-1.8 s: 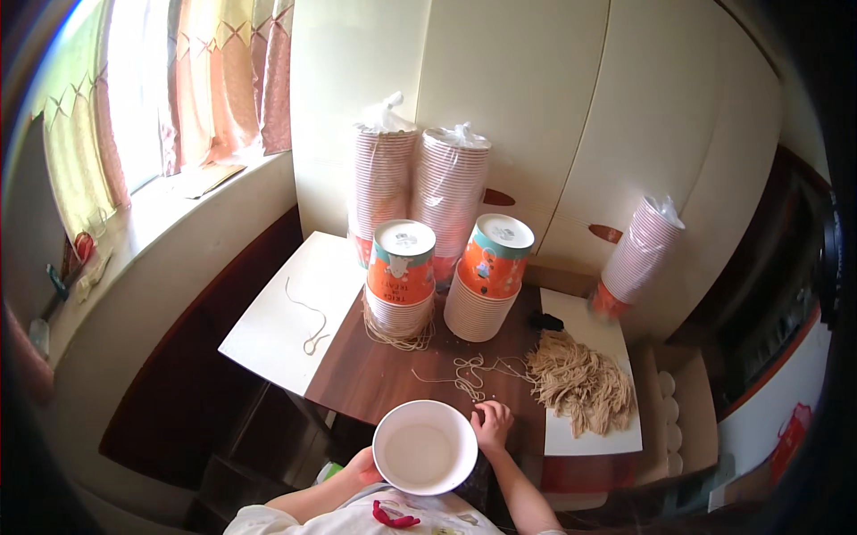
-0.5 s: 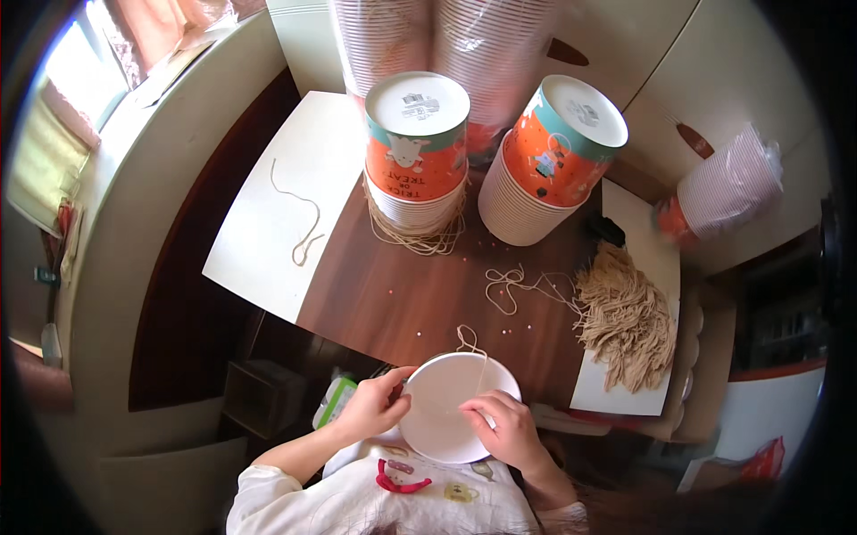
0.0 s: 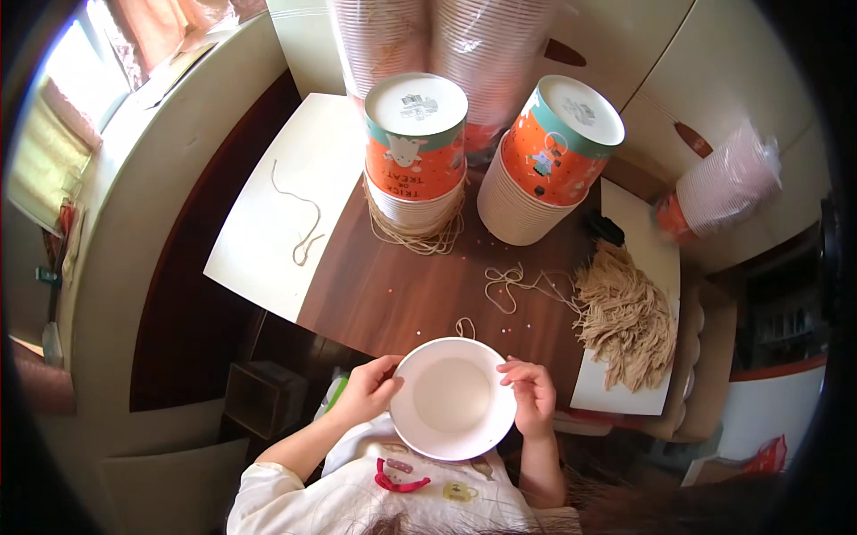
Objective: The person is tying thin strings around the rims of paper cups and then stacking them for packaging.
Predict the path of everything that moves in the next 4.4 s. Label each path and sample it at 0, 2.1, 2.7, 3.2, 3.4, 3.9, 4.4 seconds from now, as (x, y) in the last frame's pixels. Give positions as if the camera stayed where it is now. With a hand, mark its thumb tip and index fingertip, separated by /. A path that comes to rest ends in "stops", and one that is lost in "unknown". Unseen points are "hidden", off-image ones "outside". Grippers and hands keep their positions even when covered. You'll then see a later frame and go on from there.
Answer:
orange paper cup with white interior: (453, 399) (460, 405) (471, 413) stops
thin tan twine string: (471, 333) (494, 383) (507, 394) stops
left hand: (401, 379)/(408, 361) (421, 379)/(427, 364) (421, 398)/(426, 380) (421, 400)/(427, 381) (421, 400)/(427, 381) (418, 395)/(425, 383) (422, 387)/(432, 381)
right hand: (514, 380)/(512, 380) (496, 390)/(498, 387) (440, 390)/(446, 388) (438, 388)/(442, 385) stops

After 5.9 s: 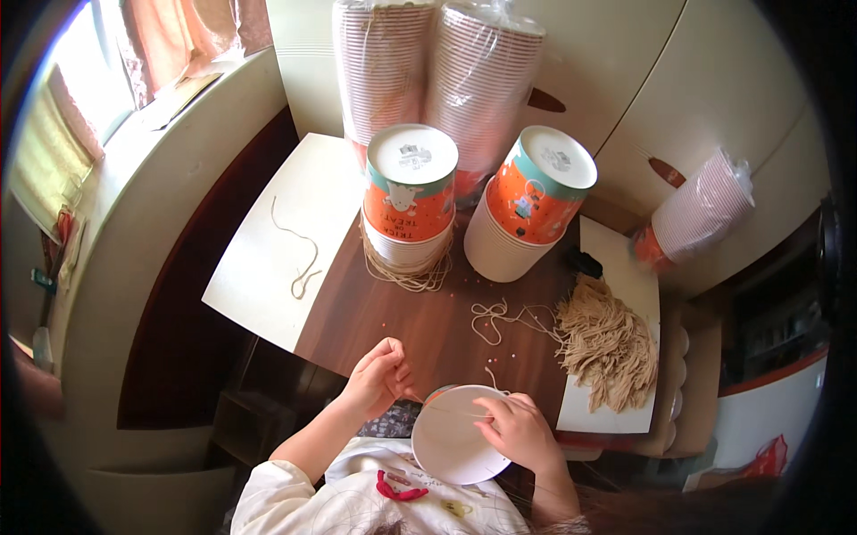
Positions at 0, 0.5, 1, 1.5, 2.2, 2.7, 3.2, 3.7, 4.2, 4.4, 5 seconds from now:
thin tan twine string: (458, 413) (448, 358) (435, 358) (427, 376) (424, 366) (426, 372) (431, 374) (423, 363) (427, 373) stops
left hand: (399, 353)/(398, 355) (449, 378)/(465, 367) (437, 363)/(447, 374) (430, 366)/(437, 366) (434, 372)/(432, 363) (438, 368)/(435, 358) (430, 364)/(428, 351) (441, 395)/(426, 389) (430, 392)/(429, 384) (428, 389)/(427, 383) (428, 383)/(430, 379)
right hand: (480, 421)/(480, 403) (455, 340)/(455, 327) (443, 377)/(447, 367) (421, 415)/(429, 411) (430, 386)/(444, 365) (427, 384)/(445, 359) (428, 382)/(439, 357) (433, 373)/(442, 356) (435, 375)/(440, 361) stops

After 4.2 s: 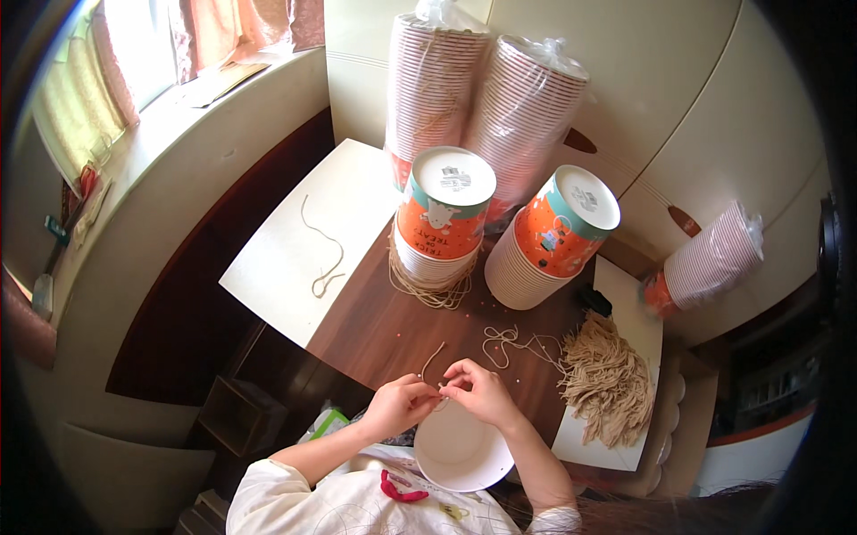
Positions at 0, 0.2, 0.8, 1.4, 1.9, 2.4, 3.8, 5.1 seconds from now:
left hand: (436, 404)/(436, 397) (434, 401)/(433, 395) (434, 396)/(436, 392) (436, 391)/(439, 382) (434, 397)/(438, 376) (432, 394)/(431, 374) (434, 395)/(438, 378) (447, 396)/(448, 394)

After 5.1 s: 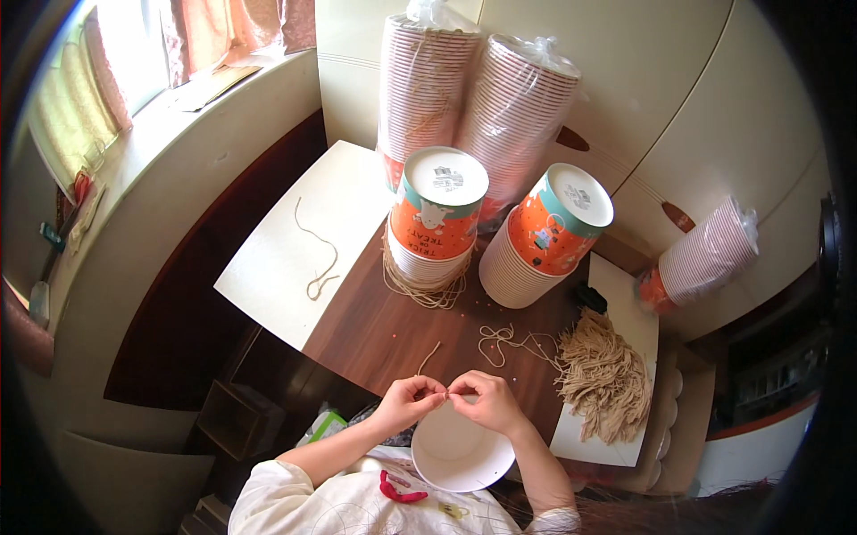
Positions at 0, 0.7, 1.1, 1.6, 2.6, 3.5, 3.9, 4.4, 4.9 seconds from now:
right hand: (453, 395)/(454, 389) (453, 392)/(458, 386) (456, 391)/(457, 385) (454, 389)/(453, 381) (457, 384)/(458, 383) (460, 388)/(459, 388) (460, 379)/(461, 382) (457, 375)/(460, 379) (460, 370)/(464, 372)

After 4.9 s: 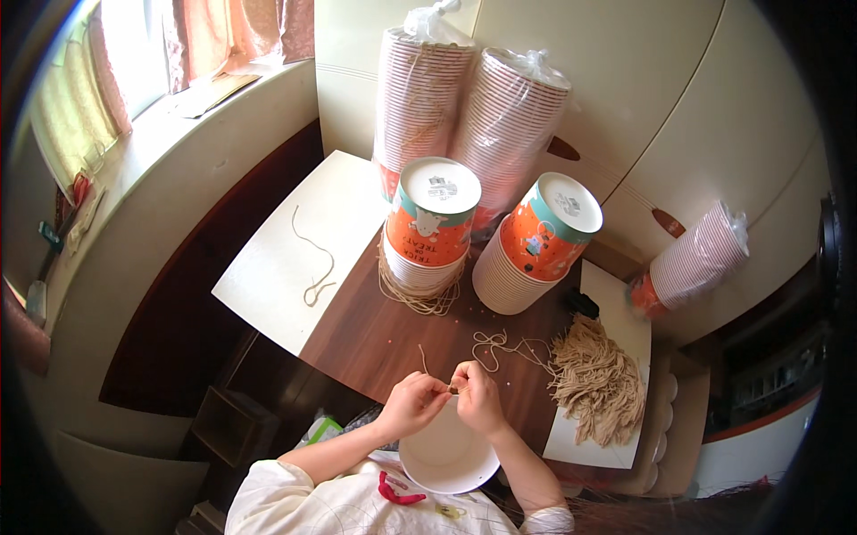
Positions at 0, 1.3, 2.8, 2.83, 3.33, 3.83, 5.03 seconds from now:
orange paper cup with white interior: (450, 445) (451, 441) (452, 431) (452, 431) (452, 427) (445, 412) (464, 396)
thin tan twine string: (449, 389) (452, 379) (451, 405) (452, 403) (505, 388) (534, 387) (489, 423)
left hand: (447, 396)/(443, 392) (447, 387)/(445, 380) (433, 393)/(430, 391) (433, 392)/(430, 390) (438, 387)/(434, 382) (441, 365)/(437, 361) (471, 439)/(474, 433)
right hand: (455, 374)/(459, 375) (457, 376)/(457, 367) (463, 417)/(474, 405) (466, 414)/(477, 402) (547, 387)/(563, 376) (614, 406)/(619, 395) (503, 433)/(504, 402)

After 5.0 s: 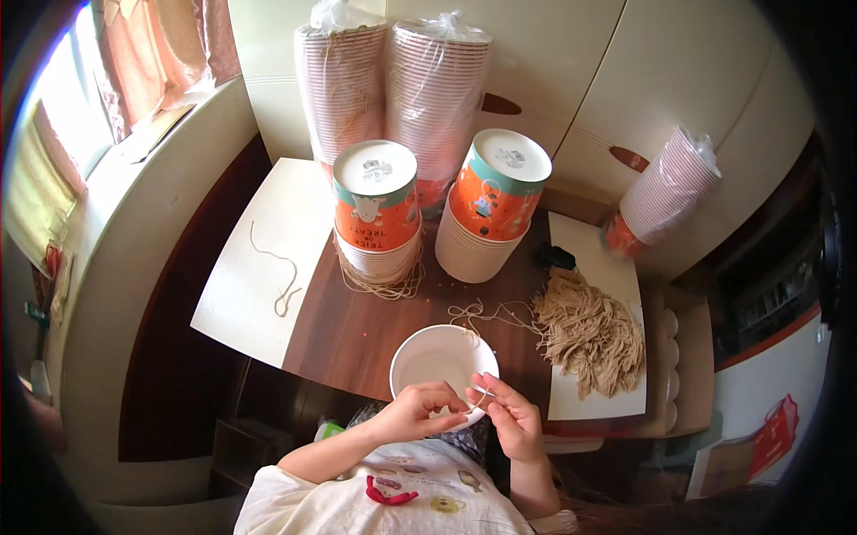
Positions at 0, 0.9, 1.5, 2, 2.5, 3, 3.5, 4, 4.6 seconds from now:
orange paper cup with white interior: (443, 376) (444, 376) (445, 380) (454, 393) (455, 394) (457, 394) (459, 387) (466, 367) (466, 367)
thin tan twine string: (475, 399) (472, 368) (461, 387) (469, 394) (469, 391) (471, 389) (474, 388) (485, 381) (439, 397)
left hand: (460, 419)/(462, 412) (426, 419)/(440, 408) (407, 408)/(403, 422) (403, 412)/(392, 420) (403, 413)/(393, 420) (404, 412)/(395, 419) (403, 408)/(402, 417) (423, 415)/(418, 405) (378, 387)/(377, 390)
right hand: (491, 406)/(485, 375) (449, 414)/(449, 405) (441, 416)/(441, 412) (427, 429)/(426, 426) (425, 432)/(428, 430) (424, 433)/(426, 429) (425, 441)/(422, 429) (428, 419)/(428, 403) (468, 397)/(462, 371)

